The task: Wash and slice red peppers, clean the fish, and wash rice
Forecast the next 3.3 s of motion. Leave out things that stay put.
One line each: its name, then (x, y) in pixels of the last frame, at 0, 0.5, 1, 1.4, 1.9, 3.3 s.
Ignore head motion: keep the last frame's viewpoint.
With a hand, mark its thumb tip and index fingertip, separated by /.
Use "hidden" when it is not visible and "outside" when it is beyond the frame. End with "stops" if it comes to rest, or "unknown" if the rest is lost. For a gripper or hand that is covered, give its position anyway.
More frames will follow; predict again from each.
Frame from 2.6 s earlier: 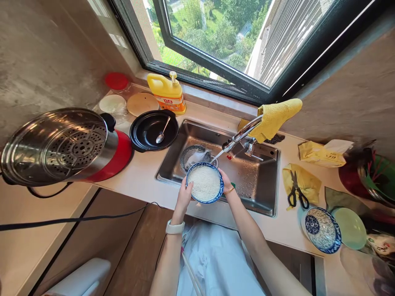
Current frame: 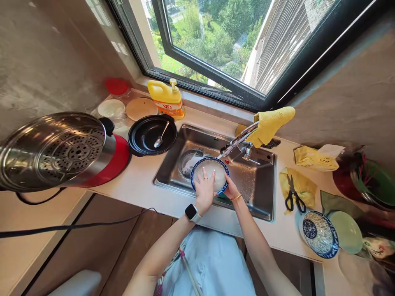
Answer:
blue-and-white bowl of rice: (210, 177) (208, 172) (207, 169) (207, 176) (214, 183) (219, 186)
left hand: (216, 193)/(214, 171) (216, 173)/(218, 163) (217, 174)/(207, 161) (213, 178)/(214, 174) (218, 195)/(219, 176) (221, 190)/(224, 176)
right hand: (224, 173)/(217, 172) (221, 168)/(215, 168) (221, 163)/(215, 163) (220, 170)/(216, 169) (228, 179)/(224, 177) (234, 183)/(227, 181)

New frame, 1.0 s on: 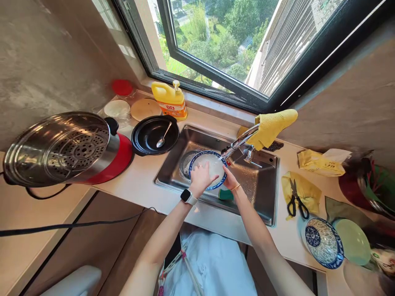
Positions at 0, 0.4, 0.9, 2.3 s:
blue-and-white bowl of rice: (207, 170) (207, 177) (215, 184) (219, 188)
left hand: (217, 175)/(208, 162) (213, 179)/(215, 175) (218, 197)/(220, 177) (221, 192)/(224, 178)
right hand: (222, 165)/(216, 164) (221, 172)/(216, 171) (228, 181)/(224, 179) (234, 185)/(228, 183)

